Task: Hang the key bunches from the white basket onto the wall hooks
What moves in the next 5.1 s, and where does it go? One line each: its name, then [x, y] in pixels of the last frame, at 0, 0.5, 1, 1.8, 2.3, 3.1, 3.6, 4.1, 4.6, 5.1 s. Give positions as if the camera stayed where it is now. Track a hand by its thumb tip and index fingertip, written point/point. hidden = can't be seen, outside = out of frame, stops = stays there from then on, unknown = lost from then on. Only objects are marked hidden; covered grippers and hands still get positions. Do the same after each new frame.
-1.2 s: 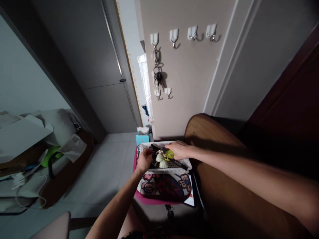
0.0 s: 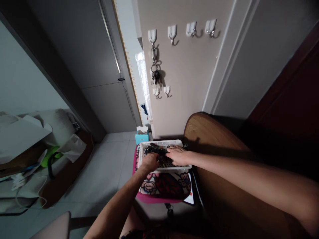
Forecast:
black-headed keys with silver clip: hidden hidden hidden hidden hidden [153, 151] [157, 142] [159, 134] [157, 131] [165, 124]
left hand: [158, 164]/[161, 159] [159, 155]/[159, 155] [158, 147]/[156, 149] [162, 151]/[162, 151] [156, 150]/[159, 150] [149, 150]/[150, 148] [158, 137]/[158, 137] [157, 133]/[162, 136] [159, 125]/[152, 120] [167, 111]/[165, 112]
right hand: [174, 163]/[169, 159] [167, 163]/[166, 160] [165, 153]/[166, 155] [162, 138]/[164, 140] [166, 142]/[170, 144] [174, 150]/[173, 150] [163, 139]/[163, 141] [165, 131]/[163, 133] [165, 131]/[163, 132] [166, 123]/[166, 125]

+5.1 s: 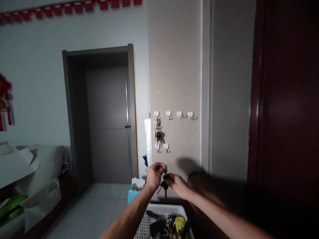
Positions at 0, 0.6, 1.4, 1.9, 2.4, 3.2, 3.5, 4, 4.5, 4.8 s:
black-headed keys with silver clip: [164, 181] [157, 173] [158, 168] [170, 133] stops
left hand: [166, 168]/[165, 169] [158, 161]/[159, 161] [160, 157]/[161, 157] [169, 148]/[168, 142] [168, 157]/[167, 152] [149, 208]/[151, 202] [149, 237]/[153, 228] outside [154, 221]/[153, 216] [158, 210]/[155, 206]
right hand: [165, 180]/[166, 183] [164, 170]/[162, 171] [165, 167]/[161, 164] [171, 124]/[169, 127] [170, 125]/[169, 129] [181, 130]/[181, 124] [167, 202]/[163, 201] outside outside/[157, 227] [161, 221]/[162, 224]

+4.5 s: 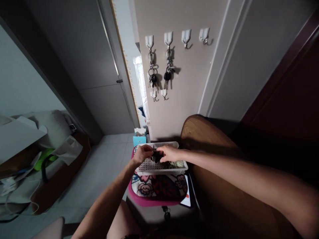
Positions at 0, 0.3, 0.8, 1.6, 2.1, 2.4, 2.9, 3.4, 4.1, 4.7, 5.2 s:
key bunch with large ring and brass charm: hidden hidden hidden [168, 145] [167, 133] [167, 140] [171, 135] [167, 138] [162, 131] [165, 129] [181, 105]
key bunch with yellow-green plush charm: [177, 163] [177, 163] [177, 163] [171, 154] [170, 147] [173, 153] [173, 158] stops
left hand: [153, 153]/[152, 151] [156, 147]/[154, 144] [156, 152]/[155, 151] [153, 151]/[154, 145] [163, 143]/[163, 142] [162, 151]/[163, 145] [162, 157]/[166, 152] [164, 140]/[166, 138] [161, 126]/[160, 127] [164, 126]/[165, 124] [172, 115]/[175, 111]
right hand: [162, 162]/[156, 156] [159, 152]/[160, 154] [167, 151]/[164, 149] [171, 144]/[170, 144] [168, 129]/[169, 131] [167, 134]/[169, 134] [169, 125]/[170, 126] [165, 126]/[167, 128] [171, 116]/[170, 121] [169, 120]/[170, 122] [184, 88]/[184, 90]

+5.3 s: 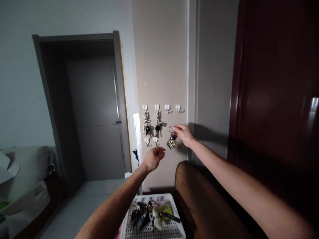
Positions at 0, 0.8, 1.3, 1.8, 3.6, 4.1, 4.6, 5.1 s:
key bunch with large ring and brass charm: [172, 140] [169, 125] stops
small bunch of dark keys: [136, 213] [136, 213] [140, 213] [148, 208] [145, 212] [150, 195] [153, 187] [150, 181]
left hand: [163, 156]/[166, 152] [156, 153]/[158, 149] [137, 209]/[140, 204] [142, 213]/[149, 210] [142, 214]/[144, 205] [147, 195]/[149, 185] [150, 188]/[153, 176] [149, 176]/[148, 169]
right hand: [172, 129]/[172, 129] [173, 117]/[171, 116] [157, 192]/[155, 194] [163, 227]/[158, 223] unknown

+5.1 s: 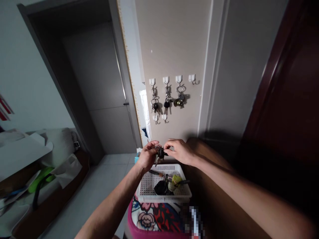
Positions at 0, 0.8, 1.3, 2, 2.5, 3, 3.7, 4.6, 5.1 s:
small bunch of dark keys: [160, 153] [169, 151] [167, 152] [169, 148] [189, 104] [192, 93] stops
key bunch with yellow-green plush charm: [175, 183] [175, 183] [175, 183] [175, 183] [175, 183] [175, 183] [175, 183] [168, 174] [172, 168]
left hand: [160, 149]/[158, 143] [167, 151]/[166, 148] [168, 149]/[168, 147] [164, 147]/[164, 143] [160, 140]/[162, 136] [171, 129]/[173, 125] [153, 187]/[157, 182] [153, 182]/[157, 176] [153, 172]/[156, 172]
right hand: [166, 151]/[165, 152] [170, 144]/[170, 146] [167, 147]/[165, 145] [169, 143]/[170, 145] [189, 100]/[189, 101] [194, 86]/[192, 87] [169, 168]/[166, 168] [171, 165]/[170, 168] [173, 163]/[174, 166]

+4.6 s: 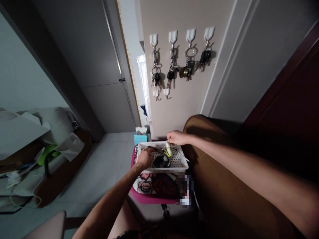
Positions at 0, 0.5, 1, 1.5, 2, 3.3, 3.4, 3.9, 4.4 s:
black car key fob with strap: [159, 161] [158, 161] [162, 136] [164, 135] [158, 110] stops
key bunch with yellow-green plush charm: [168, 151] [172, 145] [166, 155] [166, 155] [166, 155] [169, 154] [169, 153] [163, 148] [164, 141]
left hand: [152, 156]/[156, 152] [152, 148]/[155, 148] [160, 134]/[163, 133] [150, 126]/[151, 124] [147, 126]/[149, 122] [163, 156]/[164, 153] [163, 158]/[164, 154] [163, 140]/[162, 136] [162, 129]/[159, 125]
right hand: [171, 142]/[169, 145] [173, 140]/[173, 143] [164, 141]/[162, 139] [165, 129]/[165, 132] [159, 101]/[158, 102] [173, 148]/[169, 150] [173, 147]/[169, 150] [166, 138]/[161, 136] [164, 132]/[163, 129]

